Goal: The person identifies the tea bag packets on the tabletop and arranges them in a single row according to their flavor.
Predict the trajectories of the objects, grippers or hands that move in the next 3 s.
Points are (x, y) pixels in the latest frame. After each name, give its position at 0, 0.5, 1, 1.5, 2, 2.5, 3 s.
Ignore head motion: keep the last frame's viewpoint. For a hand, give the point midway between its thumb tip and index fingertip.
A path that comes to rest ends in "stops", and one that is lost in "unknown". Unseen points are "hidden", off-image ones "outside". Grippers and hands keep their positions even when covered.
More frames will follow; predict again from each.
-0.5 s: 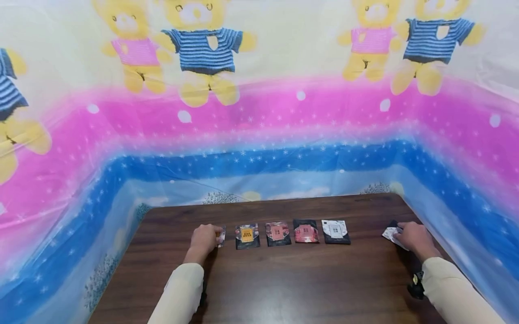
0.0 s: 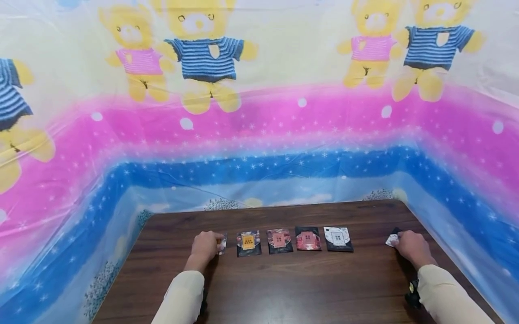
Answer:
white and black tea bag packet: (400, 239) (401, 240) (395, 241) (384, 241) (377, 240) (371, 239) hidden
right hand: (385, 235) (382, 236) (377, 237) (368, 237) (361, 236) (356, 235) unknown

